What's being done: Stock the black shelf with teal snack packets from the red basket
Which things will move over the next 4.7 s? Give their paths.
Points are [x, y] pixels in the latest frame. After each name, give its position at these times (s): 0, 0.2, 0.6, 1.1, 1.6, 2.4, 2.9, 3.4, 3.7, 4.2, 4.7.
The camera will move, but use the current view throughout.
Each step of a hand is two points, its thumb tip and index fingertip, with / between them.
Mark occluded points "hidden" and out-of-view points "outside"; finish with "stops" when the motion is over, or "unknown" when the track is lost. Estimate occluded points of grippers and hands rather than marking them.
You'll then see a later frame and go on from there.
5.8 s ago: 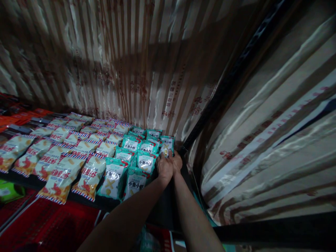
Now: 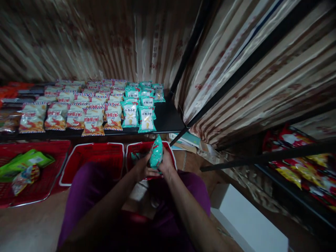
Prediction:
teal snack packet: [156, 152] [155, 151] [156, 148] [155, 162] [156, 156] [156, 153] [159, 152] [156, 145] [157, 145] [159, 146] [160, 150]
right hand: [161, 143]/[157, 147] [164, 141]/[158, 143] [161, 145]/[160, 147] [161, 152]/[161, 147] [162, 148]/[160, 148] [162, 150]/[159, 147] [164, 149]/[162, 146] [162, 153]/[160, 144] [163, 152]/[162, 144] [164, 153]/[163, 143] [168, 148]/[164, 142]

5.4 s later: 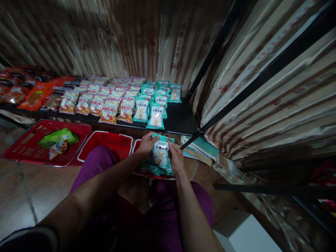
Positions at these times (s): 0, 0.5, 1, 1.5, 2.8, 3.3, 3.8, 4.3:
teal snack packet: [161, 152] [164, 151] [161, 148] [157, 143] [160, 158] [159, 159] [166, 156] [164, 154]
left hand: [161, 137]/[159, 139] [159, 147]/[157, 143] [159, 148]/[156, 143] [155, 141]/[152, 138] [157, 158]/[161, 157] [157, 146]/[156, 150] [160, 158]/[160, 157] [155, 158]/[155, 155]
right hand: [169, 144]/[166, 144] [171, 142]/[168, 143] [169, 145]/[166, 142] [163, 153]/[163, 145] [173, 146]/[169, 144] [167, 147]/[166, 148] [177, 144]/[177, 148] [174, 145]/[171, 145]

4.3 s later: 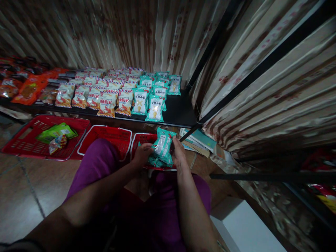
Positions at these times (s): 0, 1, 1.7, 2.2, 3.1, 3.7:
teal snack packet: [163, 146] [162, 141] [163, 139] [163, 139] [176, 134] [186, 102]
left hand: [155, 150]/[154, 147] [159, 149]/[157, 141] [159, 148]/[159, 139] [164, 153]/[166, 143] [165, 144]/[168, 134] [181, 109]/[180, 100]
right hand: [173, 136]/[170, 137] [168, 148]/[172, 137] [170, 147]/[169, 138] [172, 145]/[169, 138] unknown

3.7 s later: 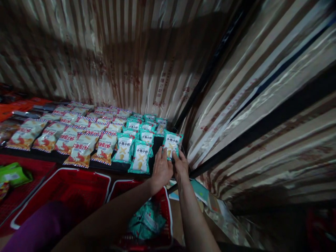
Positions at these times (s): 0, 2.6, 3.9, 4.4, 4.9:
teal snack packet: [172, 144] [163, 133] [159, 138] stops
teal snack packet: hidden hidden [145, 210] [144, 206] [130, 221]
left hand: [168, 162]/[166, 149] [168, 144]/[168, 141] unknown
right hand: [173, 151]/[175, 147] [167, 142]/[166, 140] [151, 219]/[152, 207] [140, 223]/[138, 212] [142, 213]/[142, 209]

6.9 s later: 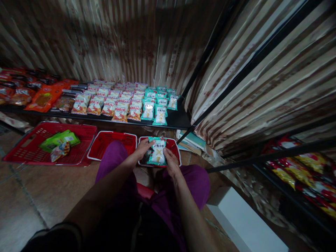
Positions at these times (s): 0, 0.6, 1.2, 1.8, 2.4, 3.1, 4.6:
left hand: [157, 142]/[156, 142] [161, 150]/[158, 145] [157, 141]/[156, 139] [152, 136]/[153, 138] [156, 140]/[157, 143] [161, 153]/[159, 152] [155, 136]/[154, 136]
right hand: [164, 149]/[162, 147] [166, 149]/[165, 149] [161, 153]/[162, 151] [163, 153]/[161, 150] [168, 142]/[168, 146] [172, 140]/[172, 143] [165, 158]/[167, 155]

